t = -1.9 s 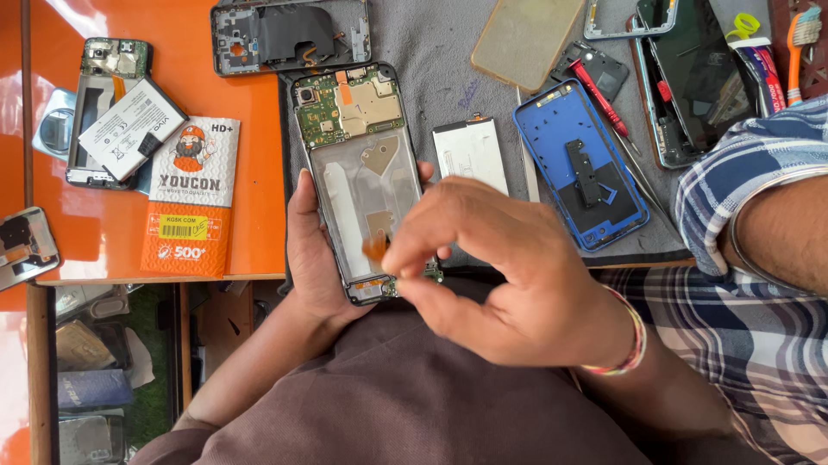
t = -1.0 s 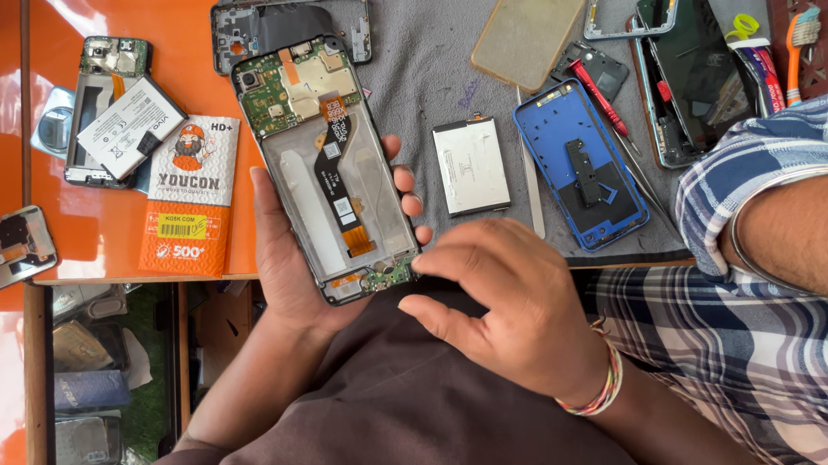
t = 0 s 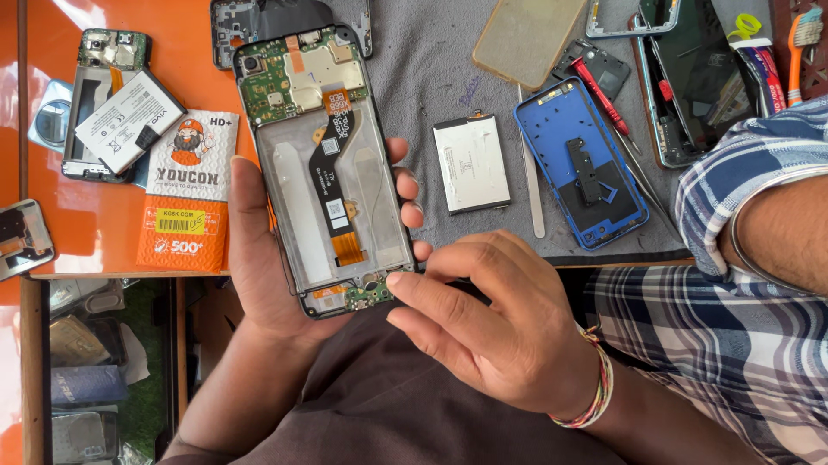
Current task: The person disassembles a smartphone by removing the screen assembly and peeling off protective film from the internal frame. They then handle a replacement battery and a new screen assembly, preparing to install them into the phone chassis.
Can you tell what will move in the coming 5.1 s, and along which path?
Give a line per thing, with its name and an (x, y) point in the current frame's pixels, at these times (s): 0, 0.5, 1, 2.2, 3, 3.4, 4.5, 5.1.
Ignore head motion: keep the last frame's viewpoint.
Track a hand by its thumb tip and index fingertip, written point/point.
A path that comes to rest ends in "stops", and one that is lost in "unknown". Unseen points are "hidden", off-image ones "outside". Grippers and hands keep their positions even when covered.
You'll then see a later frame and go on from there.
phone chassis with green circuit boards: (326, 171) (342, 178) (336, 177) (327, 182) (310, 170) (309, 164) (318, 150) (329, 146)
left hand: (220, 160)/(391, 151) (244, 166)/(396, 156) (233, 172)/(397, 160) (251, 170)/(387, 158) (239, 184)/(375, 147) (240, 182)/(365, 145) (277, 180)/(359, 97) (289, 173)/(386, 130)
right hand: (393, 321)/(398, 276) (393, 308)/(402, 284) (400, 305)/(406, 280) (398, 288)/(396, 261) (361, 308)/(358, 272) (366, 306)/(367, 282) (357, 275)/(361, 259) (444, 208)/(420, 215)

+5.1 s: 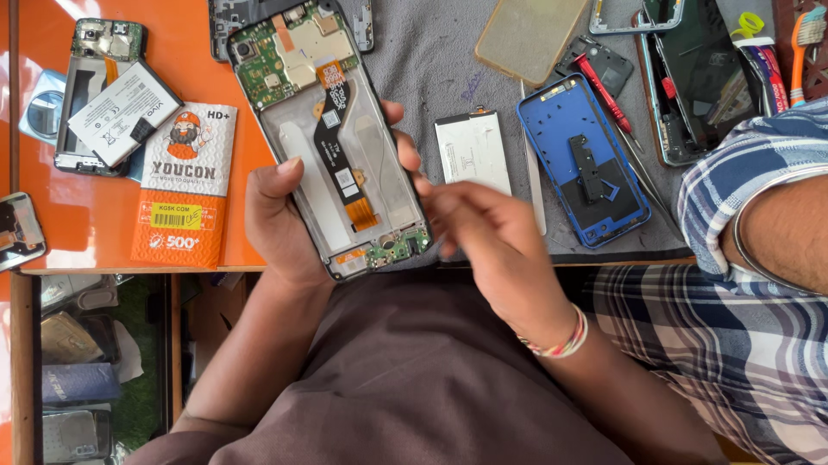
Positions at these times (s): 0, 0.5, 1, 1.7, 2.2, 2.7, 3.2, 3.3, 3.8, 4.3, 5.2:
phone chassis with green circuit boards: (329, 136) (336, 111) (357, 122) (373, 129) (371, 138) (366, 146) (370, 139) (368, 139) (340, 107) (335, 106) (312, 96)
left hand: (288, 162)/(387, 121) (234, 90)/(397, 100) (247, 96)/(400, 82) (279, 92)/(431, 113) (298, 107)/(426, 120) (294, 118)/(424, 127) (291, 104)/(427, 119) (290, 106)/(423, 120) (367, 261)/(421, 110) (379, 256)/(421, 98) (360, 264)/(404, 117)
right hand: (444, 201)/(420, 209) (405, 254)/(413, 218) (408, 227)/(424, 204) (414, 223)/(431, 206) (421, 262)/(426, 242) (424, 269)/(415, 246) (426, 263)/(410, 242) (425, 260)/(408, 246) (434, 251)/(413, 234) (433, 254)/(438, 218) (418, 245)/(460, 281)

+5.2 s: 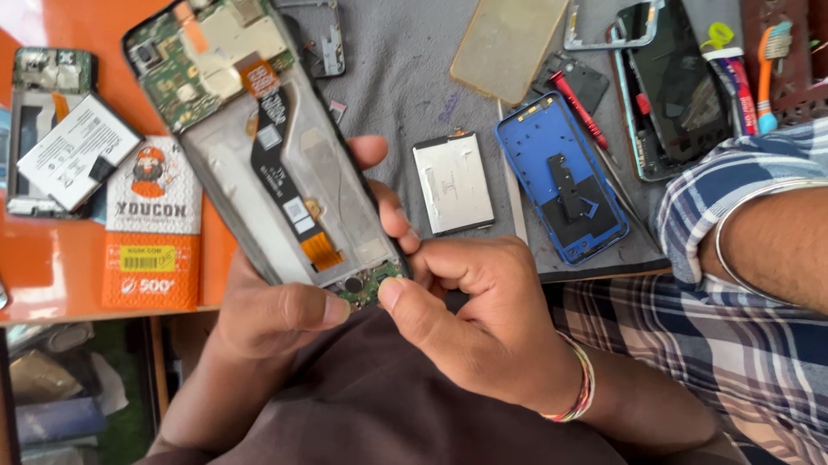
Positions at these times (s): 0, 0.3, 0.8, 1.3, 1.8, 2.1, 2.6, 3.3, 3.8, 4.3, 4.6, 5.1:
phone chassis with green circuit boards: (265, 145) (265, 158) (249, 176) (286, 201) (300, 197) (309, 198) (314, 199) (315, 204) (333, 207) (318, 208) (322, 197) (314, 205)
left hand: (329, 313)/(366, 155) (345, 320)/(365, 160) (337, 330)/(356, 181) (345, 351)/(392, 220) (352, 351)/(407, 240) (360, 349)/(413, 259) (365, 350)/(418, 264) (355, 355)/(416, 261) (372, 351)/(410, 282) (350, 360)/(411, 271) (356, 348)/(398, 253) (358, 357)/(419, 265)
right hand: (388, 289)/(435, 318) (400, 291)/(433, 321) (414, 247)/(419, 252) (374, 163)/(347, 171) (380, 174)/(365, 207) (367, 178)/(374, 204) (373, 170)/(375, 208) (394, 203)/(375, 212) (386, 191)/(401, 192) (377, 216)/(389, 228) (384, 256)/(377, 206) (388, 198)/(386, 224)

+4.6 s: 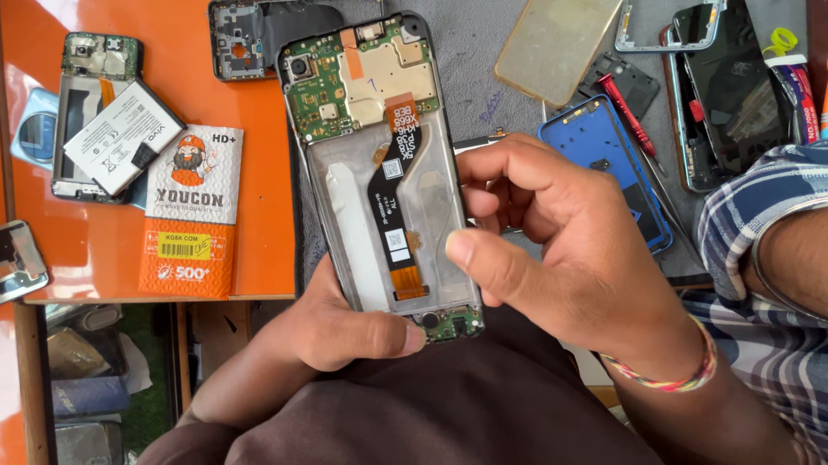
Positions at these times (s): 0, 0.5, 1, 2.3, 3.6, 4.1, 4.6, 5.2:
phone chassis with green circuit boards: (380, 181) (378, 188) (374, 187) (357, 177) (357, 178) (384, 188) (398, 169) (392, 136)
left hand: (408, 338)/(452, 244) (416, 347)/(481, 257) (419, 345)/(479, 264) (409, 341)/(464, 247) (413, 345)/(453, 270) (425, 325)/(470, 233) (349, 192)/(393, 165) (369, 163)/(357, 118)
right hand: (456, 245)/(446, 194) (466, 186)/(456, 213) (447, 188)/(467, 218) (433, 153)/(423, 199) (429, 154)/(427, 178) (443, 160)/(444, 190) (446, 141)/(449, 172) (483, 143)/(413, 141)

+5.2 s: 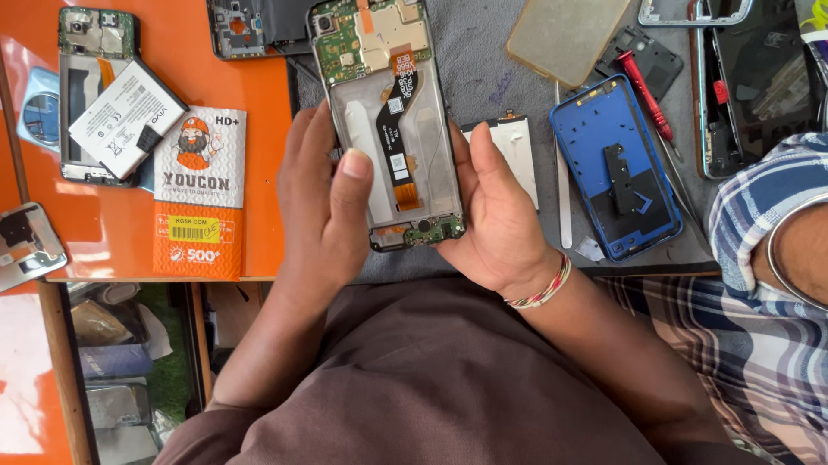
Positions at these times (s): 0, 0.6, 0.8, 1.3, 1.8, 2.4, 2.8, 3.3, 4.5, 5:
phone chassis with green circuit boards: (387, 119) (383, 125) (386, 127) (406, 154) (408, 147) (380, 103) (325, 92) (329, 101) (268, 92) (343, 89)
screen assembly with flex cable: hidden hidden hidden hidden (461, 153) (460, 134) (464, 134) (489, 106) hidden outside
left hand: (361, 152)/(349, 97) (437, 144)/(342, 56) (439, 152)/(350, 56) (445, 179)/(372, 84) (449, 175)/(368, 84) (432, 119)/(352, 30) (359, 84)/(311, 23) (365, 97)/(313, 36) (308, 103)/(241, 52) (400, 104)/(284, 30)
right hand: (488, 127)/(410, 124) (427, 191)/(401, 133) (421, 202)/(410, 118) (431, 220)/(423, 110) (436, 184)/(420, 142) (459, 143)/(443, 123) (476, 131)/(453, 104) (476, 124)/(477, 79) unknown

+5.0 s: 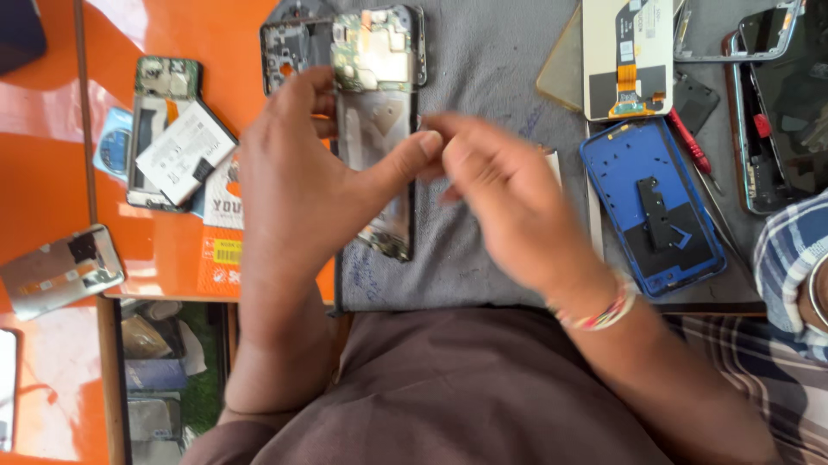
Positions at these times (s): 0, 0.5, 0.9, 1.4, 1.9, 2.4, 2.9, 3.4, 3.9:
phone chassis with green circuit boards: (376, 132) (432, 239) (437, 307) (446, 322) (452, 310) (454, 310) stops
left hand: (428, 145)/(327, 83) (344, 196)/(368, 144) (402, 240)/(408, 197) (422, 267)/(425, 226) (432, 255)/(434, 213) (462, 275)/(434, 214) (467, 268)/(433, 211) (470, 269)/(435, 209) (470, 270)/(439, 207)
right hand: (464, 154)/(443, 128) (481, 260)/(438, 245) (483, 333)/(451, 323) (483, 292)/(485, 304) (474, 280)/(504, 293) (473, 278)/(509, 300) (497, 285)/(498, 297) (491, 290)/(524, 307) (490, 284)/(525, 306)

